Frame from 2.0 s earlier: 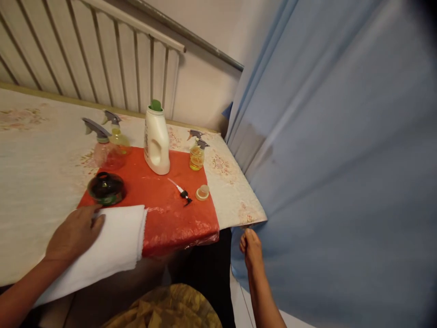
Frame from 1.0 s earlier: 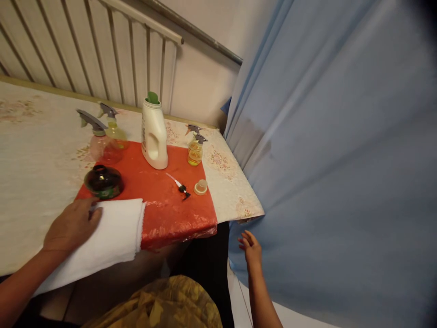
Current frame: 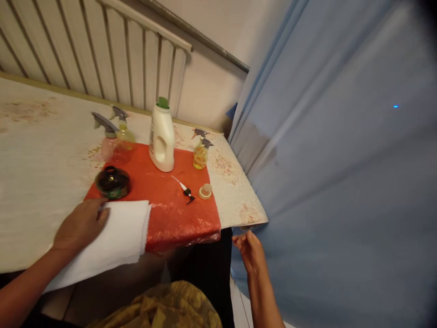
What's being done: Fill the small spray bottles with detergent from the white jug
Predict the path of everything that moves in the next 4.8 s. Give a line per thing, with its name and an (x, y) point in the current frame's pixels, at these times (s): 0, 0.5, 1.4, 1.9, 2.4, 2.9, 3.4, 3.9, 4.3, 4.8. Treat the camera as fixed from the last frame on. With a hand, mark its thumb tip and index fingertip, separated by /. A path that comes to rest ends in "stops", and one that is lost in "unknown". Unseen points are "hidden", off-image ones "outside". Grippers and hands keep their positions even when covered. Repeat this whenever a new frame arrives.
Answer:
black pump head with tube: (188, 193) (188, 193) (188, 193) (188, 193) (188, 193) (186, 196) (185, 192) (151, 171) (133, 163) (106, 175)
left hand: (109, 207)/(106, 202) (104, 210)/(108, 203) (101, 211)/(108, 204) (101, 212)/(106, 204) (101, 212)/(105, 204) (101, 212)/(106, 204) (99, 214)/(106, 206) stops
right hand: (249, 231)/(243, 240) (240, 234)/(239, 237) (230, 229)/(228, 233) (225, 230)/(225, 227) (204, 216)/(205, 215) (186, 202)/(184, 197) (182, 192)/(181, 189) (145, 174)/(142, 170) (129, 164)/(122, 166) (104, 169)/(100, 175)

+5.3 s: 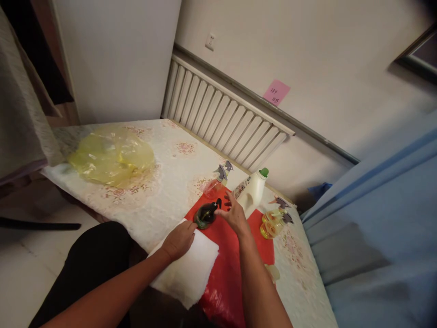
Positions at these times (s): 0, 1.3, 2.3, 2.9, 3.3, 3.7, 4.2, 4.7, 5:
black pump head with tube: (216, 204) hidden (294, 241) (288, 237) stops
round dark green bottle: (206, 216) hidden (276, 245) (272, 243) stops
left hand: (192, 233)/(197, 229) (193, 231)/(197, 229) (194, 230)/(197, 230) (194, 230)/(196, 228) (193, 230)/(196, 229) (194, 231)/(196, 231) (193, 231)/(196, 231) (192, 230)/(196, 230) (207, 205)/(203, 192)

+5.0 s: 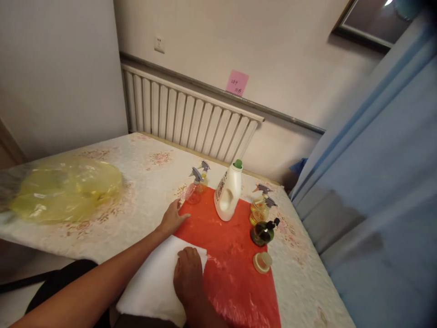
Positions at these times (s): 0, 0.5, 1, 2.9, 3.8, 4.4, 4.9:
clear pink spray bottle: (193, 193) (195, 190) (181, 189) (189, 224) (189, 227) stops
grey trigger spray head: (197, 175) (197, 175) (181, 171) (193, 205) (196, 210) (190, 210) (187, 213)
left hand: (188, 213)/(182, 200) (199, 196)/(193, 184) (186, 192)/(180, 187) (189, 235)/(185, 212) (186, 238)/(187, 216) stops
right hand: (184, 261)/(177, 258) (184, 263)/(177, 258) (184, 261)/(177, 258) (184, 261)/(177, 261) (184, 254)/(179, 255) (190, 217)/(196, 213) (190, 215)/(194, 212)

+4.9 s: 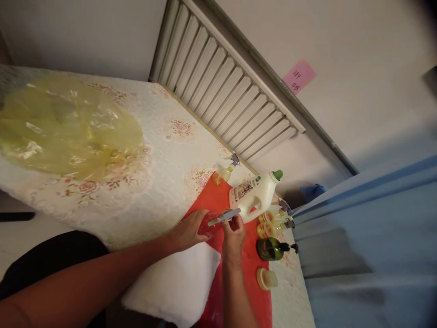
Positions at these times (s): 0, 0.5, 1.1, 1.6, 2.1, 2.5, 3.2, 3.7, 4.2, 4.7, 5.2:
grey trigger spray head: (227, 217) (260, 207) (262, 211) (280, 218) (252, 241) (236, 254) stops
right hand: (223, 216)/(225, 213) (252, 207)/(257, 198) (253, 210)/(259, 201) (271, 218)/(277, 214) unknown

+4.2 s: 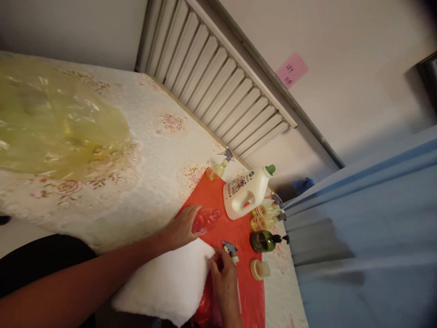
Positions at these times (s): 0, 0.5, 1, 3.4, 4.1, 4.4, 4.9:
white detergent jug: (247, 193) (247, 193) (247, 193) (247, 186) (270, 204) (271, 251) (269, 289)
right hand: (213, 258)/(212, 250) (207, 264)/(206, 252) (207, 264)/(206, 252) (252, 189)/(254, 193) (288, 202)/(293, 213) (293, 238)/(299, 249) (296, 272)/(286, 245)

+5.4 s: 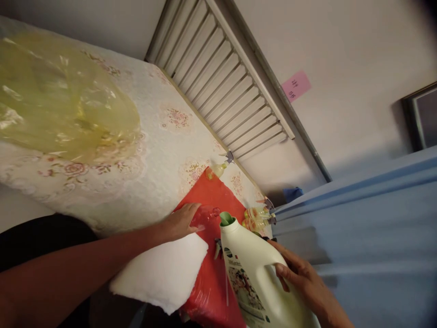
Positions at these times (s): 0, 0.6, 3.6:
white detergent jug: (263, 278) (265, 276) (273, 274)
right hand: (274, 263)/(264, 243) (274, 256)/(263, 239) (276, 247)/(266, 231)

